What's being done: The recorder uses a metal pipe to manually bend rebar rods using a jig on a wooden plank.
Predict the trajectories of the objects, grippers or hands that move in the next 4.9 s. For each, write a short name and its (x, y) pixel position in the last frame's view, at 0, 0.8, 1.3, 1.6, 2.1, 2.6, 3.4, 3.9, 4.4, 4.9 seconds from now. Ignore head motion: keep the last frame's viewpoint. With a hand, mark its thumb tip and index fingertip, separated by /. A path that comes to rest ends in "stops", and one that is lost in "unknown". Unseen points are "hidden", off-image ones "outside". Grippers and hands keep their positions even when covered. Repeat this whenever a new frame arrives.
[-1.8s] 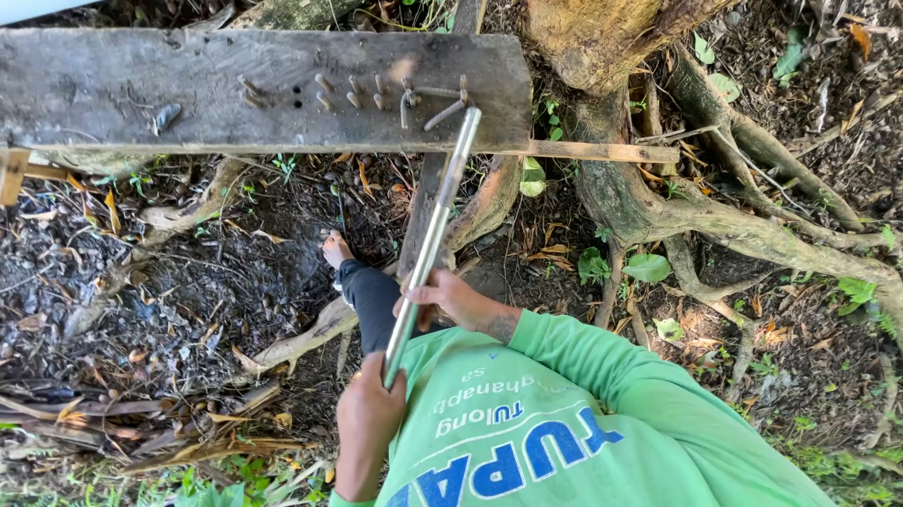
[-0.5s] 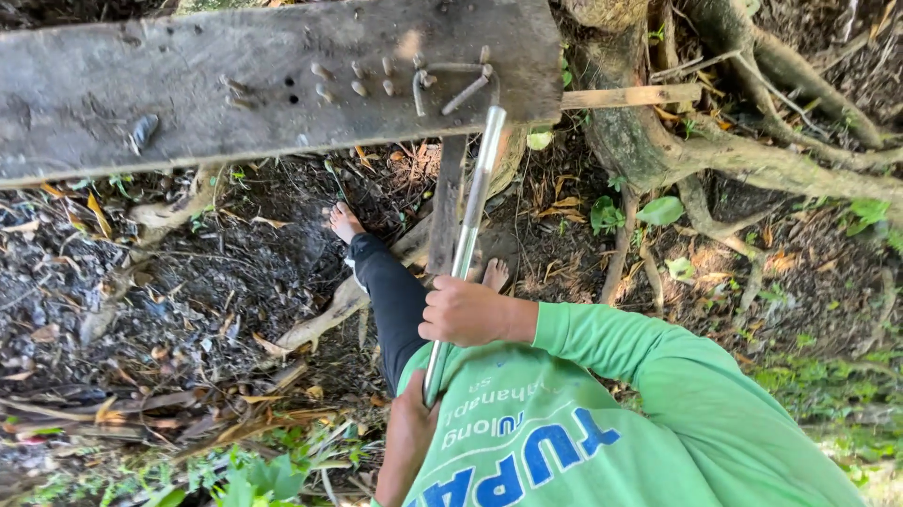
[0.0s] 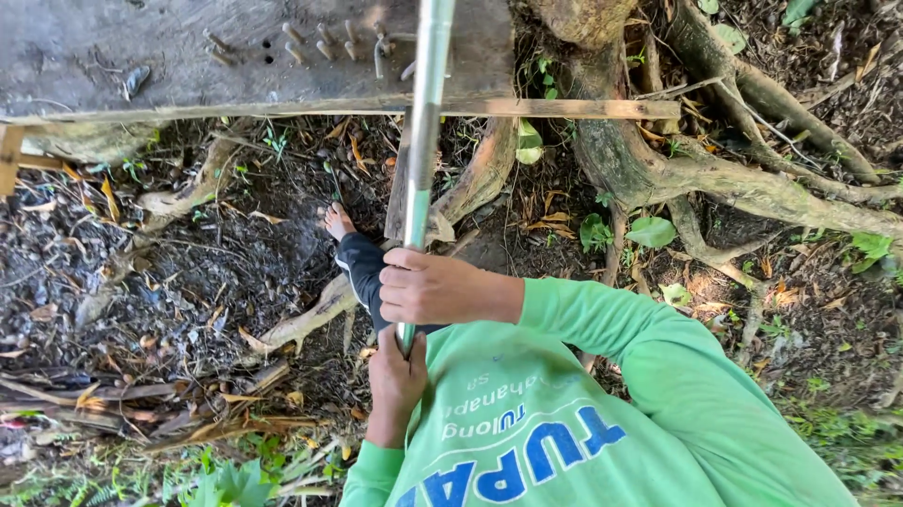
shiny metal pipe: (422, 169) (366, 189) (371, 221) (375, 210) (405, 211) (423, 174) (422, 199) (387, 223) (394, 190) (356, 212)
left hand: (422, 336)/(404, 331) (394, 330)/(384, 331) (386, 352)/(369, 358) (394, 331)/(380, 340) (398, 334)/(380, 342) (412, 295)/(393, 305) (415, 324)/(404, 323) (350, 352)/(358, 333) (347, 292)/(328, 282) (293, 330)/(282, 308)
right hand: (396, 301)/(403, 304) (362, 297)/(370, 303) (363, 303)/(362, 311) (372, 291)/(368, 297) (389, 260)/(393, 267) (401, 240)/(390, 240) (421, 175)/(422, 176) (393, 182)/(396, 192) (393, 163)/(394, 179) (371, 173)/(371, 199)

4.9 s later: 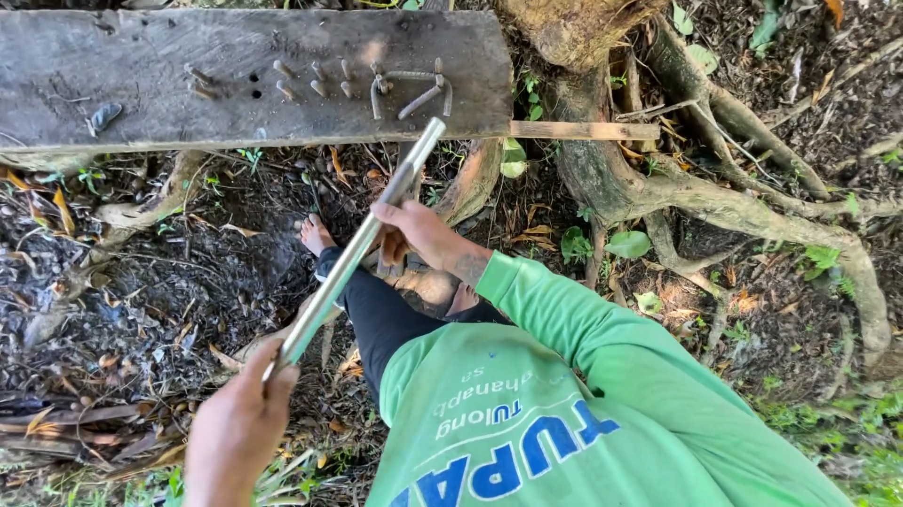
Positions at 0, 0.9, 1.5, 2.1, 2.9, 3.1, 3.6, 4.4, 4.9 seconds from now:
shiny metal pipe: (358, 246) (313, 199) (356, 174) (324, 217) (341, 206) (338, 202) (334, 227) (182, 331) (151, 387)
U-shaped bent rebar piece: (411, 75) (411, 75) (411, 75) (399, 56) (383, 67) (329, 45) (342, 52) outside outside
left hand: (293, 371)/(280, 346) (245, 286)/(231, 269) (277, 253)/(273, 249) (278, 322)/(273, 331) (322, 310)/(320, 323) (331, 314)/(327, 325) (328, 337)/(317, 339) (205, 419)/(200, 420) (193, 439)/(207, 446)
right hand: (374, 206)/(372, 231) (370, 150)/(364, 162) (427, 140)/(431, 136) (427, 98)/(429, 78) (396, 51)/(401, 43) (338, 44)/(340, 34) (320, 29)/(326, 21) outside outside

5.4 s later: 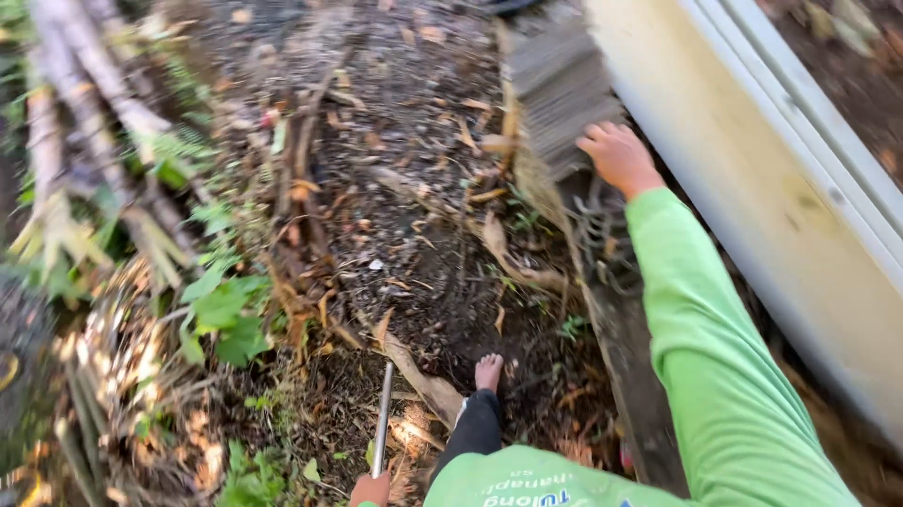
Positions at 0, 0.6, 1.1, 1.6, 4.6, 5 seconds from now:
shiny metal pipe: (382, 420) (410, 383) (420, 370) (404, 395) (459, 428) (406, 430)
bunch of short straight rebar rods: hidden (596, 145) (596, 145) (591, 137) outside outside
left hand: (385, 468)/(373, 485) (399, 430)/(391, 441) (414, 420)/(405, 431) (408, 435)/(397, 449) (432, 477)/(424, 462) (391, 467)/(370, 470)
right hand: (599, 153)/(581, 144) (611, 146)/(599, 125) (619, 160)/(607, 132) (621, 151)/(608, 129) outside outside

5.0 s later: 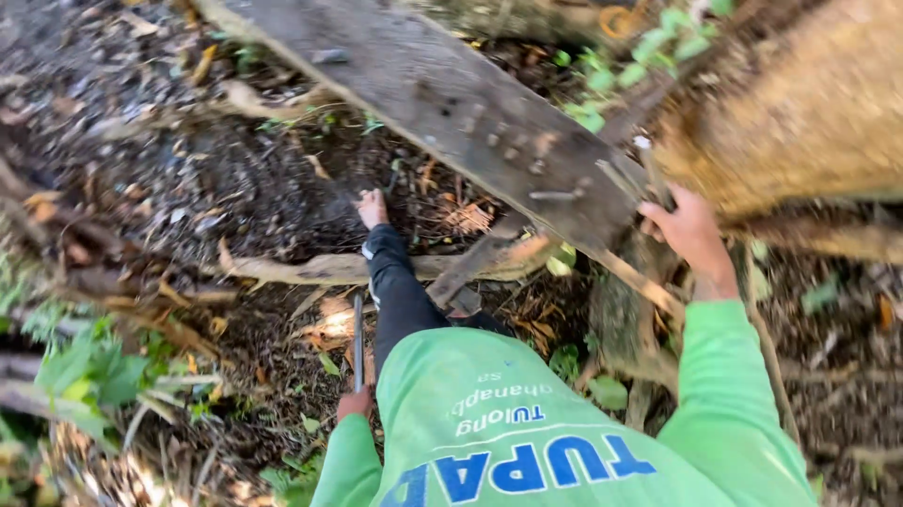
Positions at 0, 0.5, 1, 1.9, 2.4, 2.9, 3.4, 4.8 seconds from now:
shiny metal pipe: (358, 345) (371, 337) (396, 310) (406, 323) (405, 324) (407, 325) (398, 333) (772, 292)
single short rebar rod: hidden (593, 189) (611, 202) (590, 182) (583, 179) (579, 179) (590, 183) (590, 183)
bunch of short straight rebar rods: (642, 183) (614, 178) (695, 212) (638, 201) (633, 201) (630, 195) (651, 124) (528, 118)
left hand: (369, 379)/(359, 398) (379, 377)/(383, 398) (397, 361)/(399, 381) (405, 372)/(403, 392) (404, 373)/(402, 391) (403, 374)/(402, 392) (394, 377)/(391, 399) (616, 270)/(623, 262)
right hand: (645, 207)/(646, 199) (624, 205)/(627, 195) (679, 231)/(690, 226) (649, 223)/(662, 212) (649, 222)/(661, 205) (645, 219)/(658, 200) (664, 155)/(668, 150) (706, 308)/(707, 302)

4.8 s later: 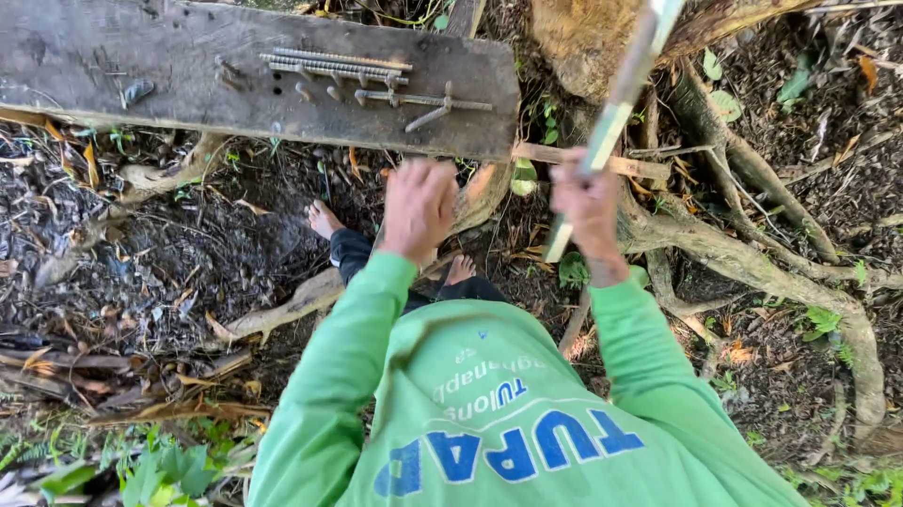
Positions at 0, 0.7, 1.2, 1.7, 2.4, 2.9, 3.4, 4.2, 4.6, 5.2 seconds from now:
shiny metal pipe: (611, 127) (644, 190) (650, 149) (658, 129) (656, 123) (642, 121) (634, 118) (621, 112) (597, 116) (588, 106)
single short rebar rod: (426, 100) (426, 100) (448, 92) (453, 92) (457, 89) (460, 88) (464, 81) (491, 59) (503, 48) (490, 47)
left hand: (451, 178)/(454, 166) (448, 74)/(445, 82) (443, 83)/(449, 84) (445, 84)/(452, 84) (444, 86)/(454, 83) (446, 85)/(456, 83) (443, 82)/(454, 78) (444, 71)/(460, 61) (440, 54)/(455, 46) (430, 47)/(432, 46)
right hand: (558, 173)/(556, 167) (641, 201)/(656, 210) (633, 163)/(662, 158) (642, 140)/(661, 131) (639, 136)/(661, 124) (626, 136)/(648, 122) (618, 135)/(639, 119) (609, 126)/(621, 112) (599, 135)/(611, 118) (665, 147)/(669, 144)

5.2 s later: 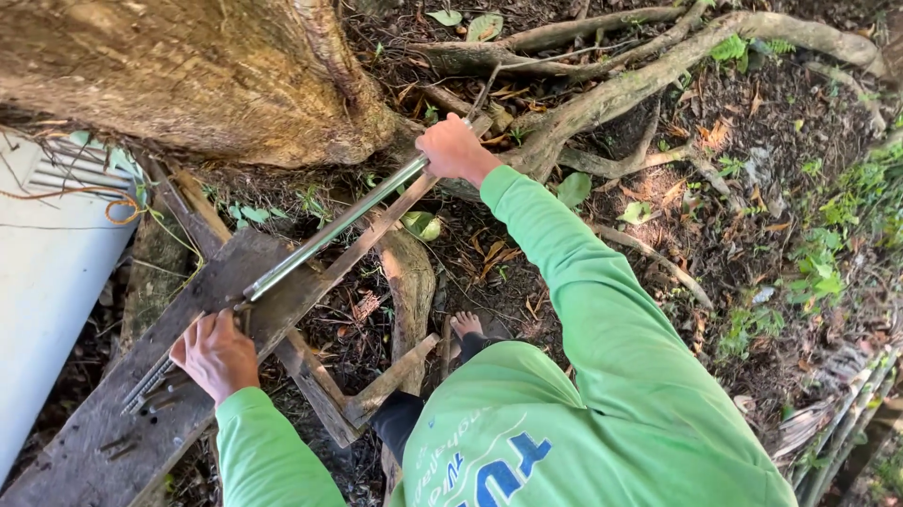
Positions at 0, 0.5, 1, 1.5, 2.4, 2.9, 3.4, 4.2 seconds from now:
shiny metal pipe: (358, 208) (349, 212) (353, 208) (374, 182) (343, 225) (341, 235) (340, 247) (362, 289)
single short rebar rod: (230, 308) (237, 307) (181, 356) (74, 448) (74, 448) (93, 431) (107, 417) (66, 359)
left hand: (227, 320)/(227, 319) (226, 327)/(222, 322) (226, 338)/(222, 316) (312, 345)/(303, 333) (378, 371)/(378, 376) unknown
right hand: (433, 161)/(433, 157) (432, 149)/(430, 151) (430, 147)/(432, 144) (442, 142)/(444, 134) (425, 169)/(424, 167) unknown

